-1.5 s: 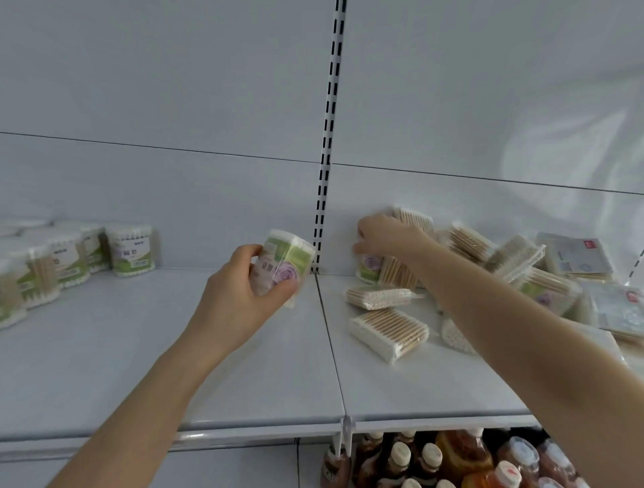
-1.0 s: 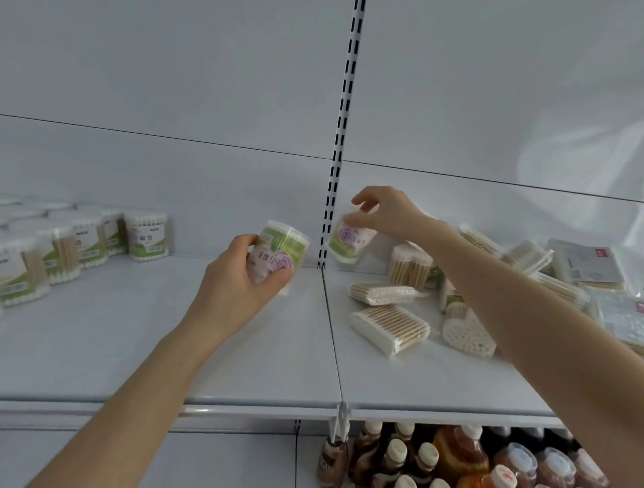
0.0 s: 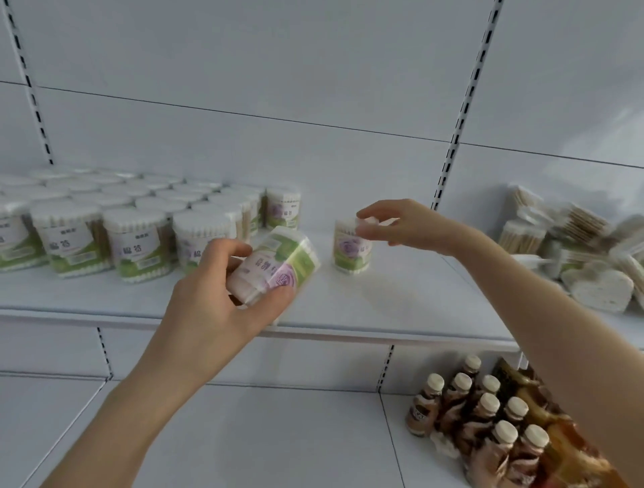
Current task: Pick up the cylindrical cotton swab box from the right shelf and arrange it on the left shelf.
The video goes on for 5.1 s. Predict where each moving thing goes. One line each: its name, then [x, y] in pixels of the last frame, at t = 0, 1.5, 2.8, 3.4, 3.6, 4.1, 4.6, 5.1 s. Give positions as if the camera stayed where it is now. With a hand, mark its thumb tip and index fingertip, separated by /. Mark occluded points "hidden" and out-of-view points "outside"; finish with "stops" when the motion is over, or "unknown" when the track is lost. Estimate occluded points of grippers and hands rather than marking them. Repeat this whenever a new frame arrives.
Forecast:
cotton swab tub with green and purple label: [275, 268] [240, 273] [305, 259] [284, 227] [282, 226] [278, 220] stops
cotton swab tub with green and purple label: [352, 246] [283, 216] [286, 203] stops
left hand: [290, 300]/[264, 253] [231, 302]/[223, 255] [277, 268]/[270, 230] [261, 304]/[260, 324] [262, 304]/[260, 325] [267, 305]/[258, 327] [457, 286]/[432, 287] [539, 263]/[516, 256]
right hand: [354, 228]/[353, 221] [266, 197]/[279, 192] [296, 286]/[303, 215] [262, 244]/[293, 199] [262, 244]/[293, 198] [301, 232]/[324, 196] [504, 223]/[505, 208] [505, 216]/[533, 195]

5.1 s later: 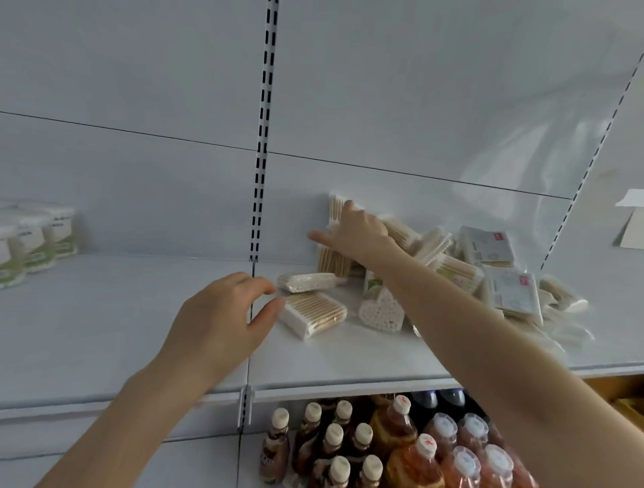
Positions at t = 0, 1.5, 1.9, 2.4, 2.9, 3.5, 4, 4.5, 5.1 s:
clear cotton swab tub with flower label: [335, 260] [270, 258] [263, 258] [100, 289] outside outside outside outside [2, 283]
heart-shaped cotton swab tub: [381, 308] [381, 308] [361, 253] [181, 234] outside outside outside outside outside
flat bag of cotton swabs: [341, 211] [330, 271] stops
left hand: [286, 286]/[278, 277] [305, 285]/[262, 246] [300, 285]/[259, 247] [113, 326]/[40, 277] outside outside outside outside outside
right hand: [311, 230]/[348, 207] [388, 338]/[356, 288] [353, 262]/[354, 237] [194, 207]/[190, 206] outside outside outside outside outside

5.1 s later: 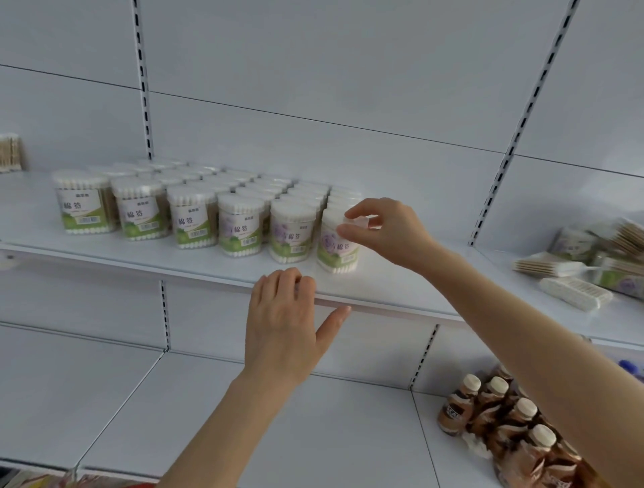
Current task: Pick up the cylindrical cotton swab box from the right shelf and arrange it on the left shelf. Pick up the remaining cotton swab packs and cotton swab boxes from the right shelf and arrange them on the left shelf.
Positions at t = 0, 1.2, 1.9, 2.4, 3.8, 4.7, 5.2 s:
flat bag of cotton swabs: [576, 292] [576, 292] [590, 292] [535, 253] [509, 234] [561, 246] [477, 269]
flat bag of cotton swabs: [547, 267] [547, 267] [547, 267] [541, 274] [516, 250] [557, 269] [484, 302]
flat bag of cotton swabs: [555, 263] [555, 263] [555, 263] hidden [579, 249] [611, 276] [557, 302]
flat bag of cotton swabs: outside outside outside outside outside outside [627, 287]
left hand: [340, 297]/[303, 295] [615, 293]/[559, 283] [617, 294]/[588, 275] [541, 239]/[533, 246] [539, 224]/[525, 231] [609, 260]/[572, 249] [556, 290]/[503, 267]
right hand: [337, 224]/[343, 215] outside outside [557, 268]/[545, 260] [572, 254]/[574, 234] outside [604, 299]/[582, 266]

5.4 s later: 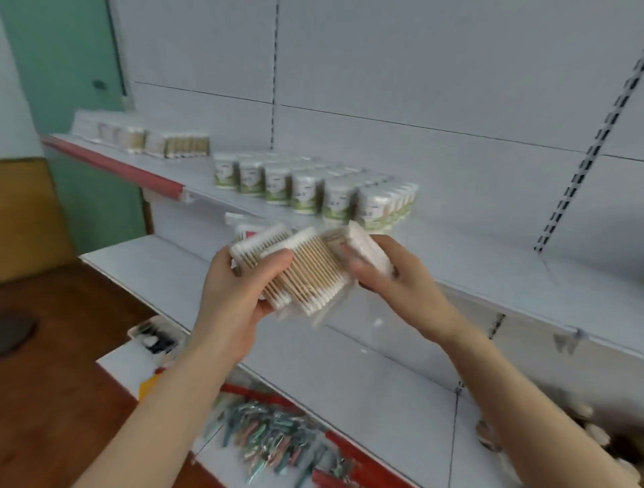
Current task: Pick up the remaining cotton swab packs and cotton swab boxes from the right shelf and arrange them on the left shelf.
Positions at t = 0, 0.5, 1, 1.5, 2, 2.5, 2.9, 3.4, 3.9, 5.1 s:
flat bag of cotton swabs: [251, 233] outside outside outside [50, 127] [68, 124] [68, 121] [66, 124] [66, 126] [71, 109]
flat bag of cotton swabs: [263, 265] outside outside outside [41, 133] [58, 130] [54, 126] [51, 130] [41, 131] [57, 115]
flat bag of cotton swabs: [310, 272] outside outside [10, 157] [79, 151] [96, 148] [97, 145] [110, 136] [106, 153] [153, 149]
flat bag of cotton swabs: [364, 252] [58, 252] [41, 167] [89, 132] [154, 146] [157, 148] [112, 125] stops
left hand: [287, 255]/[273, 237] outside outside outside [41, 130]/[56, 128] [58, 128]/[74, 125] [54, 121]/[73, 121] [48, 122]/[67, 122] [43, 127]/[62, 122] [52, 115]/[70, 112]
right hand: [345, 264]/[346, 243] [53, 241]/[71, 241] [49, 158]/[45, 155] [92, 124]/[94, 119] [151, 135]/[161, 134] [152, 135]/[164, 133] [86, 107]/[89, 106] [64, 116]/[72, 119] [66, 123]/[86, 126] [130, 120]/[141, 114]

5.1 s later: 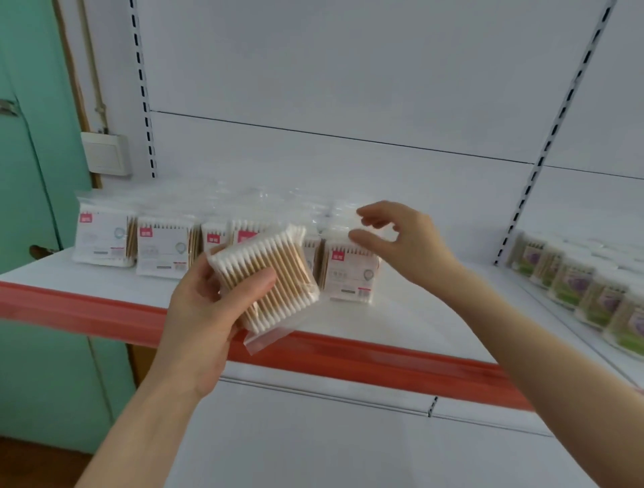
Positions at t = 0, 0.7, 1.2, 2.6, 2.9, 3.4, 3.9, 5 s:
flat bag of cotton swabs: [248, 237] [418, 239] [409, 237] [407, 221] stops
flat bag of cotton swabs: [267, 282] [319, 269] [319, 263] [376, 256] [398, 258] [445, 259] [462, 277] [390, 236]
left hand: [283, 295]/[260, 250] [324, 258]/[309, 241] [323, 252]/[308, 237] [380, 235]/[374, 226] [399, 258]/[391, 237] [423, 270]/[412, 233] [442, 278]/[434, 238] [441, 316]/[435, 324]
right hand: [349, 228]/[352, 208] [452, 198]/[450, 206] [426, 208]/[422, 208] [403, 262]/[408, 244] [429, 241]/[422, 252] [463, 234]/[454, 227] [467, 272]/[459, 238] [401, 235]/[410, 235]

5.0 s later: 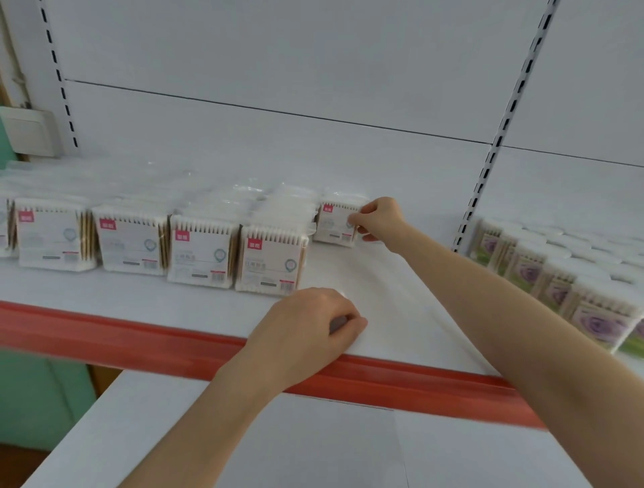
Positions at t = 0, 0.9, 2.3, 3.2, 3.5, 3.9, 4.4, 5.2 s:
left hand: [366, 312]/[364, 320] [367, 311]/[359, 321] outside outside outside outside outside outside
right hand: [350, 222]/[358, 222] [342, 215]/[360, 215] outside outside outside outside outside outside

